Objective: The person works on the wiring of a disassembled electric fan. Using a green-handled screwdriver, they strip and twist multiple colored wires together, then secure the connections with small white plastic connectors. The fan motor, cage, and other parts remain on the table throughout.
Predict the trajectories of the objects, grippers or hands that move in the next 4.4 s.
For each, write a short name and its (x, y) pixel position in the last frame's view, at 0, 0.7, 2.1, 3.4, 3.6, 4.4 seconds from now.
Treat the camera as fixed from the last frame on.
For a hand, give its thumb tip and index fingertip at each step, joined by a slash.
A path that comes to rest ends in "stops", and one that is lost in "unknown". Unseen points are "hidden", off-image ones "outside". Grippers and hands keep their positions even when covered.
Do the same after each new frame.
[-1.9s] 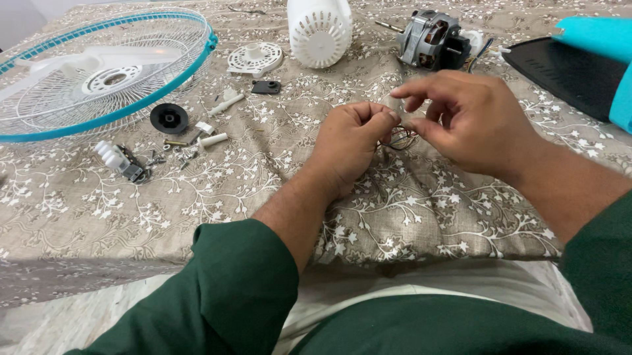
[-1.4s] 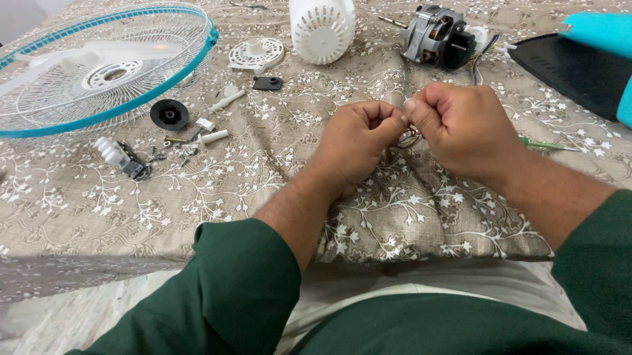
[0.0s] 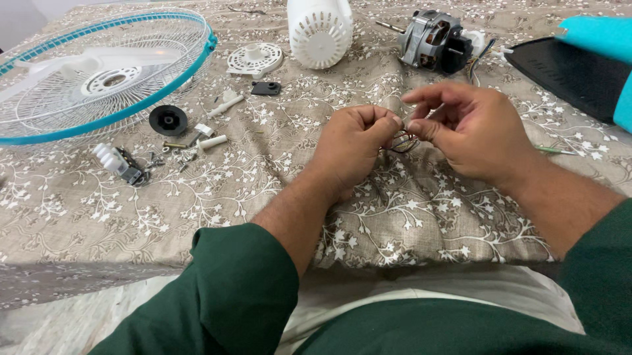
bundle of colored wires: (402, 141) (407, 142) (390, 133) (393, 128) (392, 132) (402, 142)
left hand: (398, 120)/(401, 131) (402, 121)/(404, 131) (367, 104)/(359, 92) (373, 89)/(384, 97) (377, 100)/(384, 107) (402, 124)/(402, 134)
right hand: (416, 122)/(412, 110) (415, 92)/(421, 125) (391, 138)/(389, 124) (410, 131)/(404, 122) (405, 130)/(399, 124) (420, 102)/(424, 136)

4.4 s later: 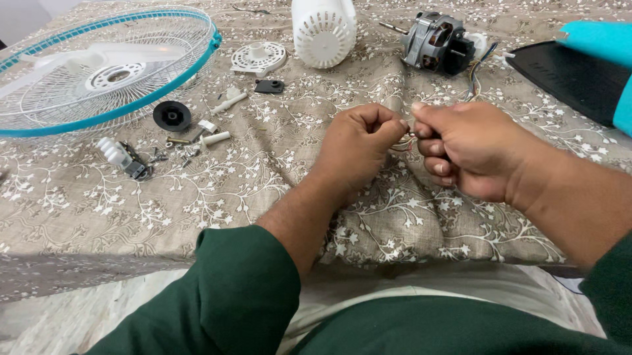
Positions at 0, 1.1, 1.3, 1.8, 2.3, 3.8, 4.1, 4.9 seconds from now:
bundle of colored wires: (403, 141) (405, 144) (405, 141) (407, 140) (402, 131) (400, 135) (397, 137) (404, 155)
left hand: (403, 123)/(403, 133) (405, 123)/(402, 136) (403, 123)/(403, 133) (402, 121)/(402, 133) (363, 104)/(378, 114) (333, 120)/(326, 141) (331, 114)/(334, 130) (381, 120)/(375, 130)
right hand: (421, 101)/(425, 135) (416, 112)/(399, 115) (417, 128)/(413, 121) (424, 116)/(415, 128) (421, 135)/(417, 111) (418, 148)/(421, 139) (415, 152)/(417, 142) (418, 147)/(406, 124)

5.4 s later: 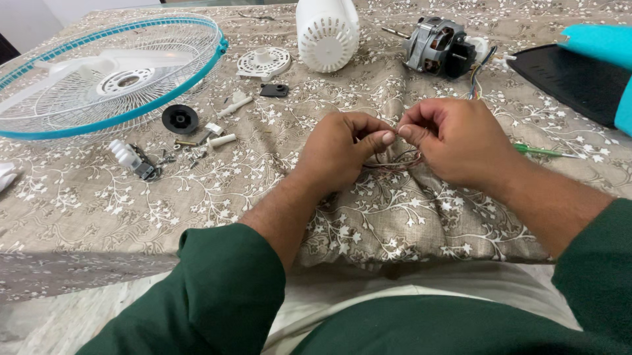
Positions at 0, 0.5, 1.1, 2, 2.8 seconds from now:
bundle of colored wires: (406, 161) (412, 161) (415, 163) (422, 151) (398, 156)
green-handled screwdriver: (541, 151) (541, 151) (541, 151) (510, 75) (391, 95)
left hand: (390, 139)/(387, 137) (390, 142)/(388, 143) (392, 147)/(388, 145) (380, 163)/(370, 163) (366, 159)/(366, 149)
right hand: (403, 131)/(404, 130) (417, 113)/(418, 133) (412, 126)/(419, 146) (528, 46)/(509, 28) (406, 53)/(417, 83)

